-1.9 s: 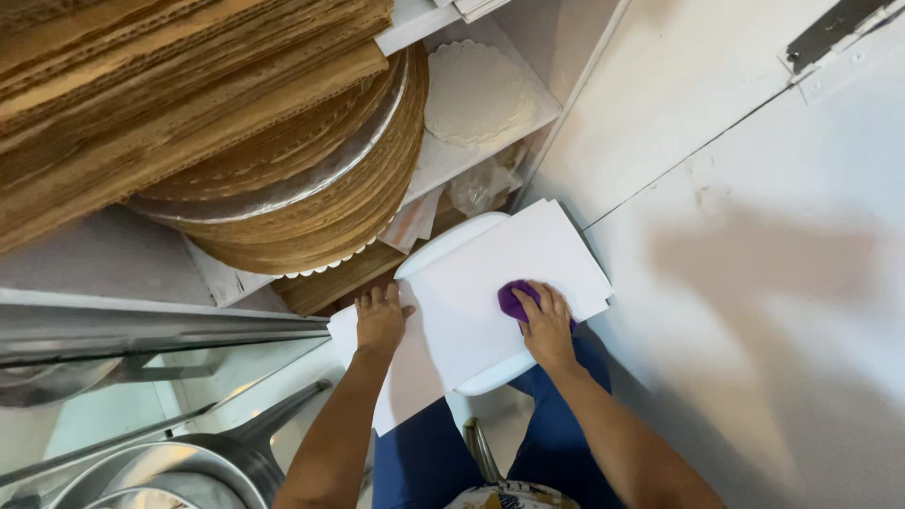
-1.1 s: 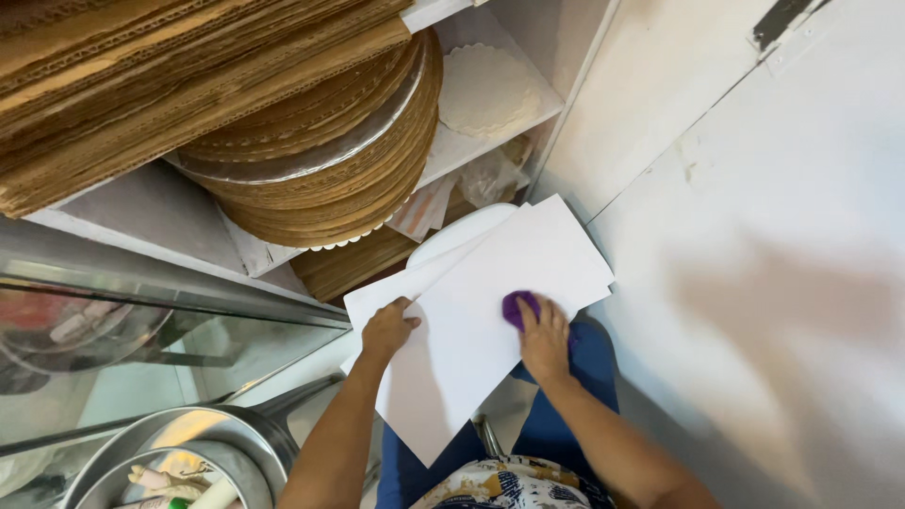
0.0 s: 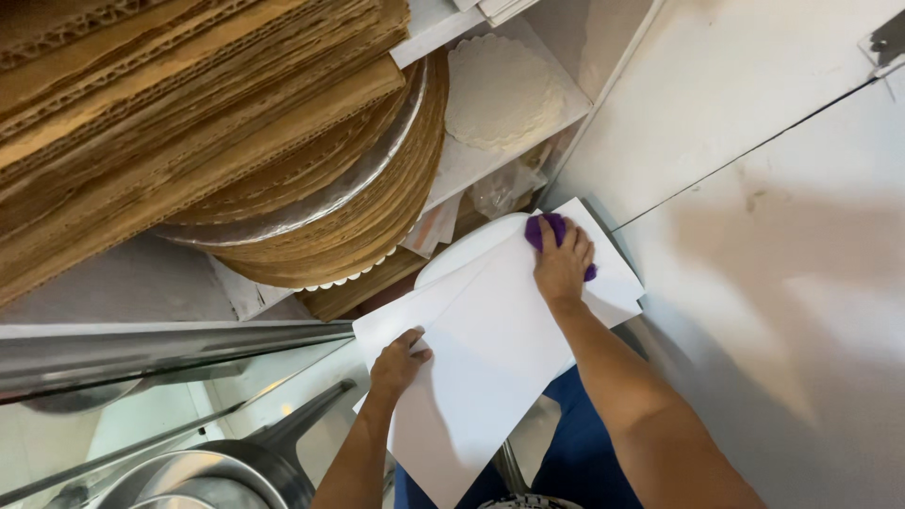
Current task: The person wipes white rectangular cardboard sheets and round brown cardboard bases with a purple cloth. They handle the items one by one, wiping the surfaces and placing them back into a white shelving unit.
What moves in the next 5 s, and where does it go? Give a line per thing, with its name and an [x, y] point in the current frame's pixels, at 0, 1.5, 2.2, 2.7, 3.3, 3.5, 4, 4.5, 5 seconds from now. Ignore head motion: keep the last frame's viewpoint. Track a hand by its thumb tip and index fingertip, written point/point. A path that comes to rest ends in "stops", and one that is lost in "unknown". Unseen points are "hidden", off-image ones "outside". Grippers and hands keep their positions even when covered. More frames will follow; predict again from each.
purple cloth: [549, 235] [489, 279] [539, 350] [451, 409] [473, 349] [452, 389] [476, 402] [467, 357] [550, 279]
white rectangular cardboard sheet: [488, 346] [481, 343] [493, 356] [496, 357] [514, 343] [513, 345] [505, 344] [521, 356] [488, 394]
left hand: [428, 357]/[422, 341] [428, 357]/[420, 340] [429, 382]/[425, 350] [428, 371]/[435, 353] [447, 345]/[453, 337] [443, 347]/[453, 349] [434, 360]/[433, 338] [457, 369]/[457, 348] [416, 398]/[426, 369]
right hand: [538, 256]/[543, 224] [491, 309]/[480, 279] [547, 375]/[530, 347] [454, 444]/[446, 406] [472, 380]/[473, 342] [456, 426]/[450, 385] [484, 437]/[467, 402] [466, 386]/[457, 351] [540, 307]/[540, 270]

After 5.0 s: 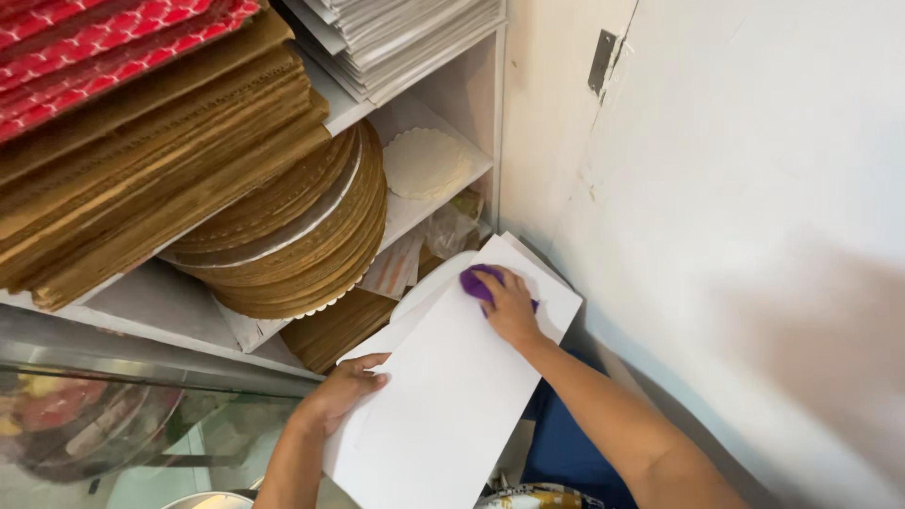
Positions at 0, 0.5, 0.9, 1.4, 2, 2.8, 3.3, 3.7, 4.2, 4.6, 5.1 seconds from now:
purple cloth: [485, 283] [417, 380] [532, 256] [640, 232] [592, 136] [540, 110] [662, 80] outside outside outside outside
white rectangular cardboard sheet: [450, 379] [463, 352] [434, 327] [444, 246] [398, 161] [327, 90] outside outside outside outside outside
left hand: [390, 387]/[398, 368] [396, 361]/[405, 340] [352, 347]/[365, 320] [279, 345]/[297, 296] [196, 213]/[229, 157] [113, 131]/[132, 81] [212, 13]/outside outside outside outside outside
right hand: [483, 307]/[476, 276] [437, 405]/[401, 380] [527, 283]/[528, 246] [614, 232]/[628, 192] [565, 141]/[558, 94] [541, 117]/[514, 78] [719, 71]/outside outside outside outside outside

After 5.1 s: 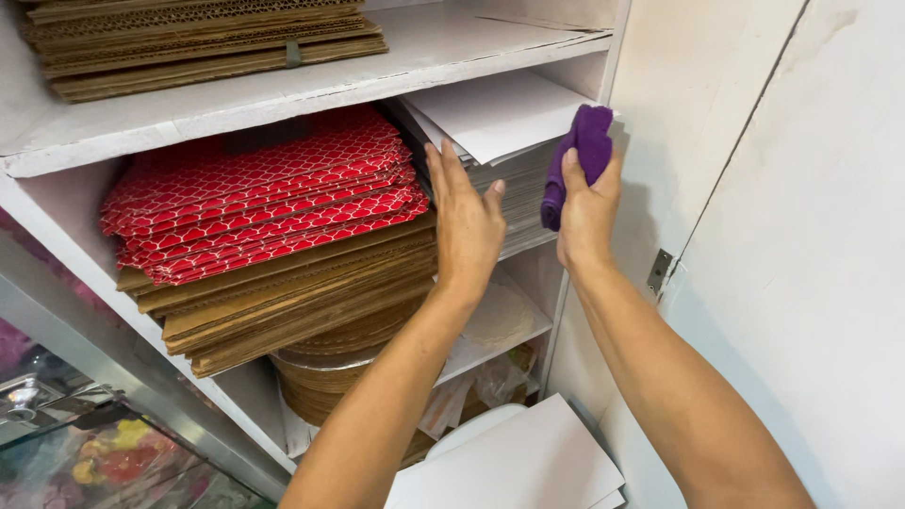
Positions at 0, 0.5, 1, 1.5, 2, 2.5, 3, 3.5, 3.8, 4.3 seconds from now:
purple cloth: [577, 160] [552, 143] [592, 287] [539, 456] outside outside outside outside outside [531, 466]
white rectangular cardboard sheet: [505, 469] [505, 469] [505, 469] [505, 469] [505, 469] [462, 452] [458, 454] [459, 470] [464, 451] [473, 428]
left hand: [496, 195]/[444, 147] [502, 176]/[458, 131] [530, 330]/[535, 280] outside/[428, 496] outside/[409, 497] [424, 507]/[406, 486] [427, 495]/[410, 483] outside/[422, 499] outside outside
right hand: [569, 153]/[585, 143] [539, 140]/[559, 124] [591, 285]/[603, 279] [534, 462]/[542, 442] outside/[520, 505] outside outside outside outside [530, 497]/[522, 459]

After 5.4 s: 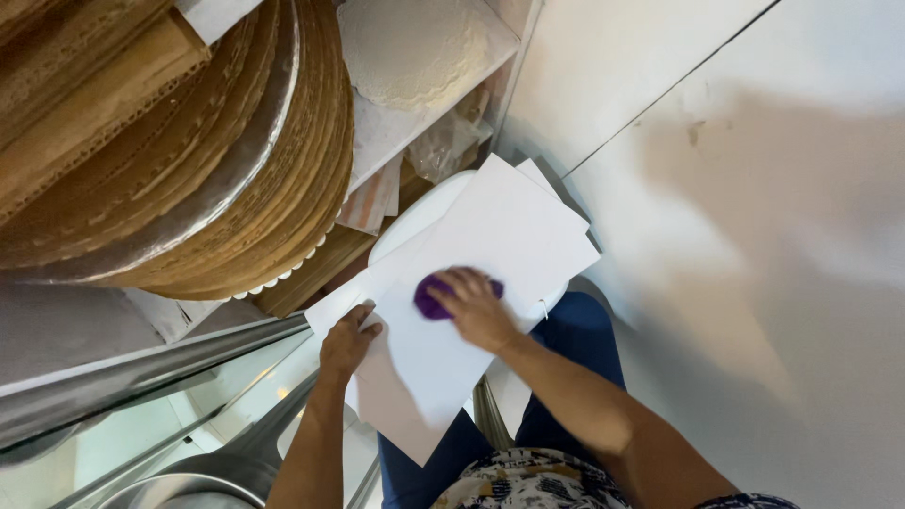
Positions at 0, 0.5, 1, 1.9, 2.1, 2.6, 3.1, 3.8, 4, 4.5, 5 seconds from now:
purple cloth: [444, 296] [542, 237] [470, 342] [480, 326] [444, 377] [385, 379] [444, 287] [478, 338] [481, 349] [553, 316] [598, 315]
white rectangular cardboard sheet: [455, 300] [448, 310] [461, 316] [458, 314] [457, 311] [459, 312] [459, 306] [455, 320] [456, 336] [475, 330] [474, 290]
left hand: [378, 334]/[374, 317] [379, 340]/[374, 323] [381, 344]/[373, 328] [381, 349]/[374, 334] [379, 341]/[373, 331] [376, 328]/[382, 339] [386, 340]/[375, 336] [396, 353]/[386, 324] [404, 355]/[394, 315] [393, 410]/[403, 363] outside/[273, 470]
right hand: [452, 324]/[429, 296] [535, 260]/[531, 223] [477, 375]/[459, 343] [484, 358]/[470, 327] [451, 409]/[430, 382] [397, 408]/[370, 382] [453, 318]/[433, 287] [493, 360]/[470, 335] [495, 377]/[470, 345] [550, 315]/[557, 294] [580, 295]/[562, 279]

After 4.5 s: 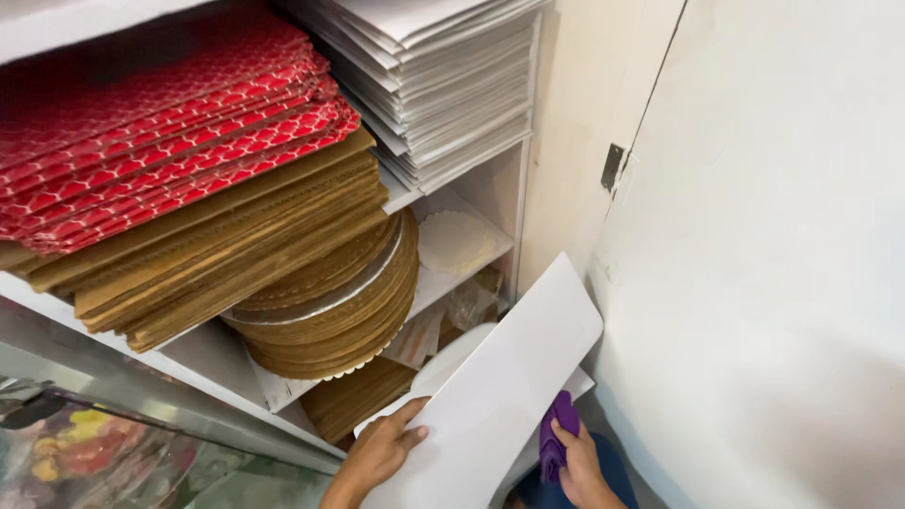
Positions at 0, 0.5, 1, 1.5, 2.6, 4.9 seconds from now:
purple cloth: [559, 433] [572, 390] hidden hidden [507, 300] [560, 237]
white rectangular cardboard sheet: [488, 410] [476, 320] [488, 280] [443, 216] [400, 107] hidden
left hand: [426, 438]/[436, 411] [370, 427]/[377, 376] [359, 373]/[368, 301] [307, 242]/[315, 187] [248, 135]/[248, 105] [467, 185]/[491, 193]
right hand: [554, 428]/[561, 415] [556, 374]/[543, 364] [536, 319]/[581, 326] [556, 265]/[553, 270] [530, 206]/[476, 165] [569, 228]/[556, 221]

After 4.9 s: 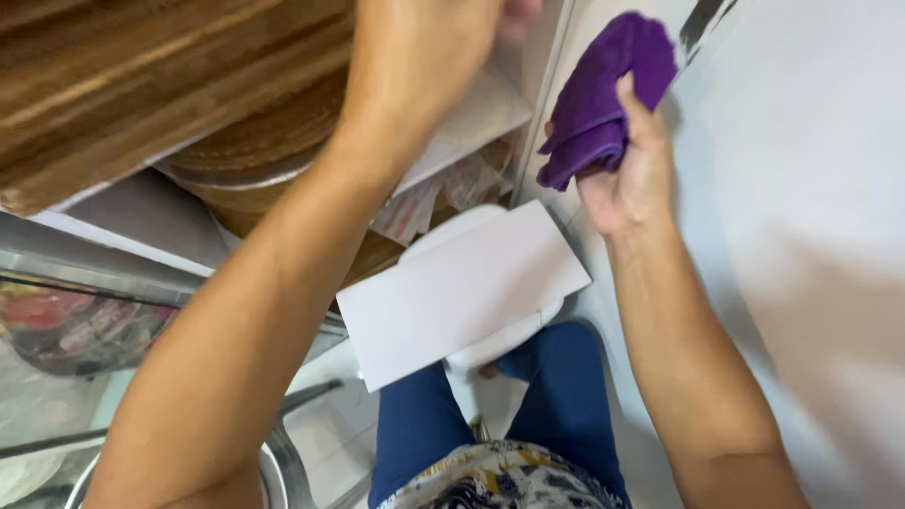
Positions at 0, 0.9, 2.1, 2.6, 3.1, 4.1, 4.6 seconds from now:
purple cloth: [608, 102] [520, 273] [426, 350] [498, 288] [444, 279] [480, 294] [598, 229]
white rectangular cardboard sheet: [464, 293] [460, 290] [454, 317] [450, 321] stops
left hand: outside/[524, 6] [396, 298]/[390, 280] [391, 316]/[383, 315] [387, 338]/[381, 340] [388, 328]/[392, 329] [407, 375]/[416, 367] [371, 351]/[374, 341]
right hand: [627, 88]/[605, 77] [513, 286]/[514, 258] [432, 373]/[403, 355] [501, 308]/[480, 287] [448, 301]/[425, 282] [474, 303]/[469, 288] [590, 243]/[604, 213]

